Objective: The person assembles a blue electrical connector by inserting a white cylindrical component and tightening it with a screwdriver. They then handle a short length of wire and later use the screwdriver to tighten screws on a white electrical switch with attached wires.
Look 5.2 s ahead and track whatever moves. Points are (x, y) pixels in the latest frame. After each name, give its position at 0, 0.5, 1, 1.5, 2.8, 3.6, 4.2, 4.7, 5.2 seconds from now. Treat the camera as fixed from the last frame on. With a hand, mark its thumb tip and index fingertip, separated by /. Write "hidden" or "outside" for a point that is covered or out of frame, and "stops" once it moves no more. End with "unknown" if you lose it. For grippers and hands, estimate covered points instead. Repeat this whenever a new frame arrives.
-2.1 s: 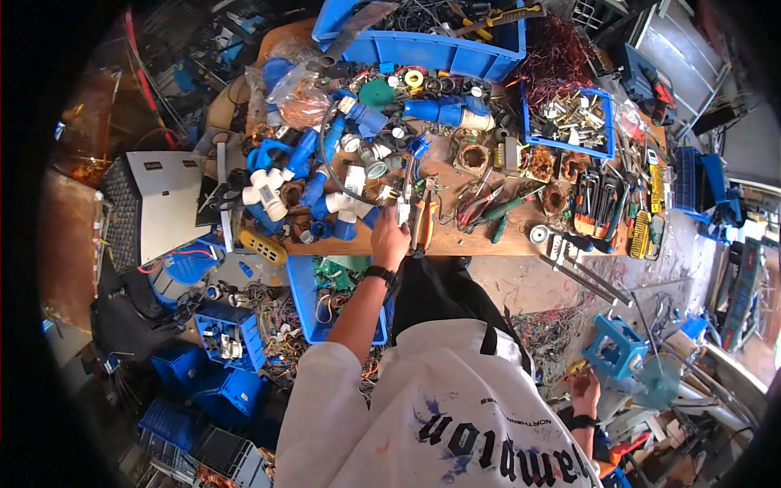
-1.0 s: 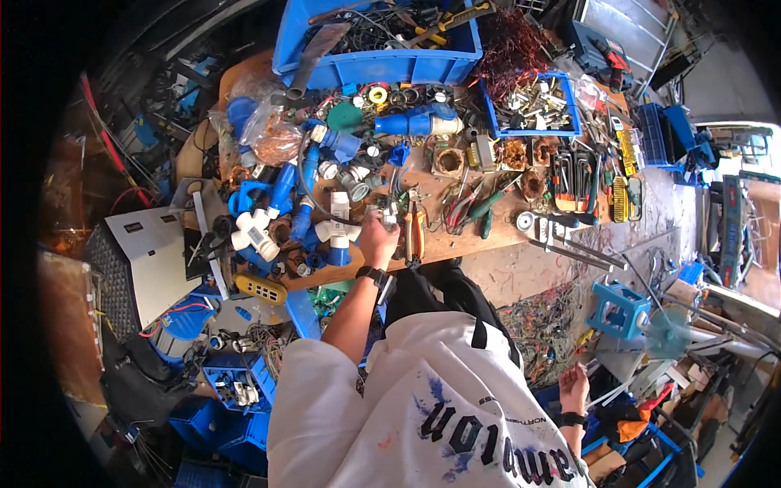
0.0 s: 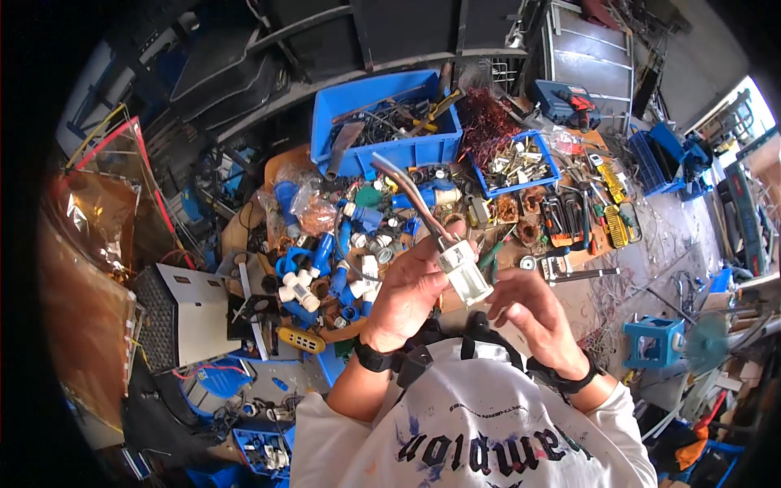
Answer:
white cylindrical connector insert with wires: (461, 268) (501, 280) (518, 270) (517, 283) (510, 285) (418, 267) (349, 306) (360, 330) (361, 370)
left hand: (444, 278)/(455, 229) (488, 298)/(476, 232) (472, 279)/(469, 264) (483, 295)/(483, 282) (455, 269)/(443, 242) (362, 252)/(365, 244) (310, 306)/(312, 301) (322, 325)/(322, 322) (323, 373)/(318, 371)
right hand: (508, 308)/(500, 281) (529, 296)/(493, 286) (533, 294)/(517, 273) (527, 306)/(519, 282) (533, 294)/(504, 293) (544, 277)/(515, 281) (525, 308)/(516, 310) (503, 302)/(496, 305) (479, 262)/(478, 269)

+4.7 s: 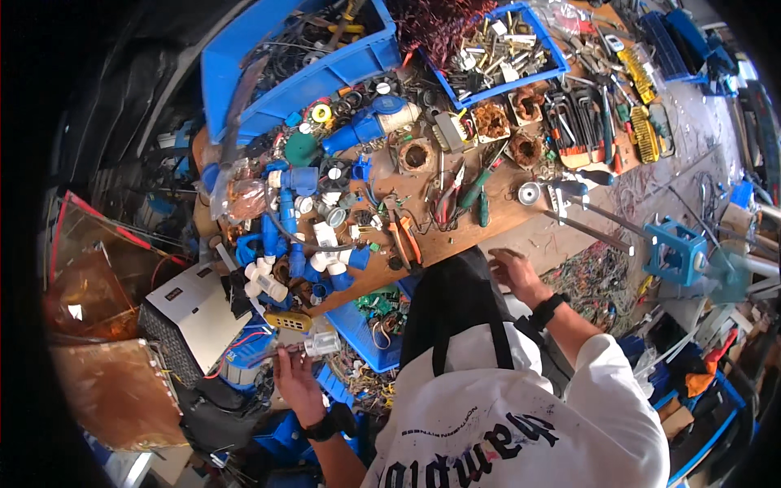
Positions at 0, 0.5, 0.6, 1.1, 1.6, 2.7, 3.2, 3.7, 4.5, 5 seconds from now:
white cylindrical connector insert with wires: (320, 344) (336, 382) (341, 385) (352, 397) (335, 398) (392, 365) (429, 407) (488, 479) outside outside
large green-handled screwdriver: (483, 177) (483, 177) (483, 174) (484, 173) (478, 168) (646, 201) (673, 294) (667, 399) (676, 451) outside
left hand: (280, 354)/(281, 343) (300, 397)/(297, 389) (306, 405)/(305, 398) (322, 419)/(319, 412) (305, 418)/(305, 408) (359, 368)/(362, 331) (367, 411)/(364, 351) outside/(478, 457) outside outside
right hand: (498, 253)/(490, 253) (462, 197)/(463, 202) (462, 194)/(462, 203) (467, 185)/(467, 200) (470, 183)/(465, 190) (695, 263)/(668, 225) (732, 339)/(713, 276) (715, 418)/(720, 351) (718, 452)/(738, 395) unknown

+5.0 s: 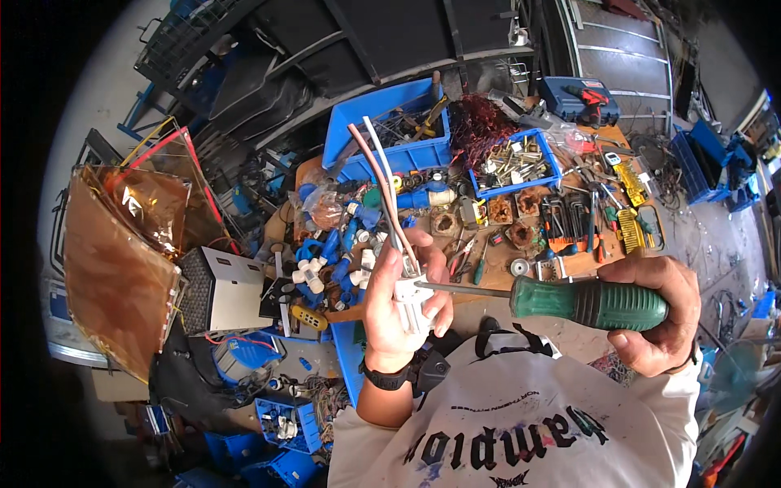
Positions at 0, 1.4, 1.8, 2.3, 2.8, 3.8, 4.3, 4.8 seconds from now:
white cylindrical connector insert with wires: (411, 300) (401, 321) (414, 313) (421, 308) (417, 297) (416, 317) (425, 313) (427, 307)
large green-handled screwdriver: (527, 298) (527, 327) (545, 308) (539, 310) (530, 299) (513, 308) (514, 306) (499, 292)
left hand: (382, 251)/(421, 237) (403, 305)/(409, 244) (469, 321)/(429, 256) (465, 310)/(444, 273) (450, 291)/(436, 257) (390, 275)/(429, 261) (402, 272)/(440, 260) (406, 264)/(446, 256)
right hand: (610, 342)/(613, 274) (591, 380)/(618, 315) (590, 330)/(584, 287) (567, 335)/(555, 298) (558, 324)/(549, 281) (553, 335)/(575, 301) (569, 357)/(622, 268) (580, 335)/(616, 278)

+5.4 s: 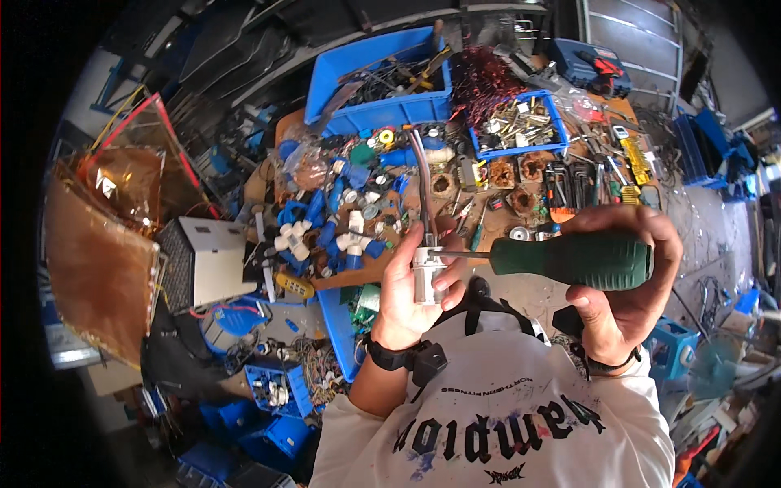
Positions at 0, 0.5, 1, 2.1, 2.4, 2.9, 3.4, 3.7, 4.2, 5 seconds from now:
white cylindrical connector insert with wires: (427, 271) (411, 226) (403, 224) (374, 242) (371, 237) (378, 234) (385, 236) (388, 241) (393, 245) (397, 250)
large green-handled screwdriver: (508, 256) (452, 201) (396, 192) (335, 232) (332, 225) (338, 220) (347, 214) (348, 215) (366, 222) (395, 234)
left hand: (412, 224)/(452, 219) (407, 181)/(439, 186) (402, 181)/(431, 188) (374, 200)/(400, 207) (372, 195)/(397, 202) (378, 194)/(402, 201) (387, 193)/(412, 202) (392, 199)/(416, 209) (398, 204)/(420, 216) (405, 208)/(429, 216)
right hand: (570, 308)/(642, 208) (501, 248)/(591, 183) (441, 241)/(524, 152) (352, 310)/(415, 221) (363, 294)/(401, 215) (352, 311)/(436, 214) (375, 291)/(447, 173) (392, 301)/(418, 222) (420, 304)/(480, 220) (427, 317)/(532, 205)

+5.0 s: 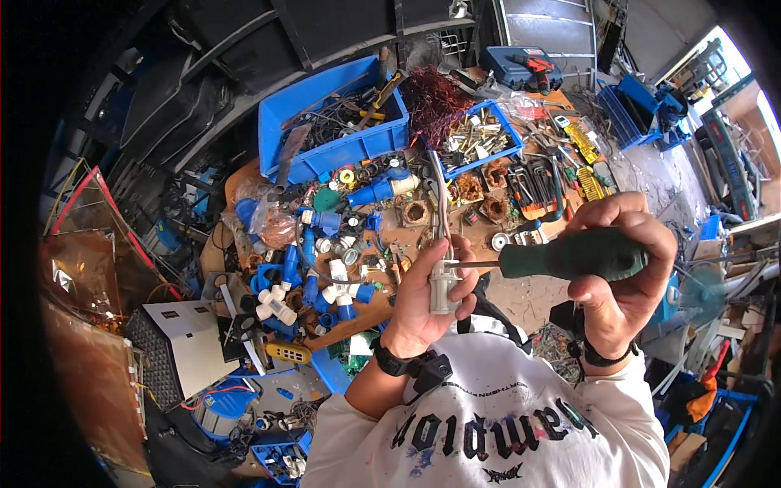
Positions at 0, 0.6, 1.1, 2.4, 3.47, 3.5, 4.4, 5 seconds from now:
white cylindrical connector insert with wires: (443, 284) (443, 284) (442, 286) (444, 290) (441, 292) (440, 292) (420, 255) (437, 239)
large green-handled screwdriver: (516, 261) (514, 265) (512, 272) (519, 270) (508, 278) (506, 278) (478, 170) (500, 140)
left hand: (439, 241)/(466, 243) (438, 241)/(464, 244) (436, 244)/(463, 246) (439, 247)/(465, 251) (437, 250)/(464, 252) (435, 249)/(463, 251) (397, 223)/(423, 211) (410, 210)/(435, 195)
right hand: (575, 320)/(634, 208) (573, 331)/(629, 217) (589, 350)/(625, 206) (585, 301)/(637, 181) (572, 329)/(647, 196) (576, 332)/(649, 191) (538, 179)/(529, 100) (564, 154)/(532, 60)

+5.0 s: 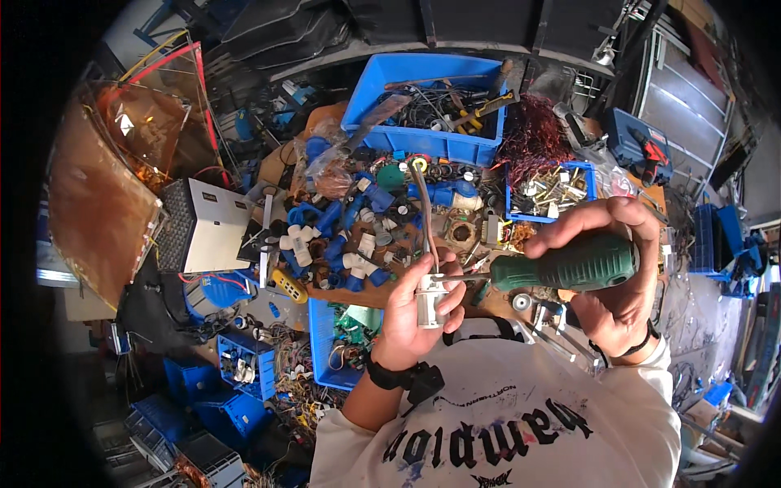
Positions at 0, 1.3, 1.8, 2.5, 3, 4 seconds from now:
white cylindrical connector insert with wires: (430, 296) (429, 328) (428, 329) (439, 325) (442, 320) (448, 327)
large green-handled screwdriver: (506, 272) (516, 305) (521, 301) (533, 315) (535, 309) (552, 294)
left hand: (422, 256)/(453, 256) (409, 285)/(445, 280) (408, 286)/(443, 279) (422, 282)/(457, 276) (424, 277)/(459, 269) (425, 279)/(467, 276)
right hand: (565, 323)/(609, 195) (590, 324)/(610, 258) (589, 323)/(607, 237) (603, 357)/(662, 242) (603, 350)/(663, 236) (623, 341)/(691, 229)

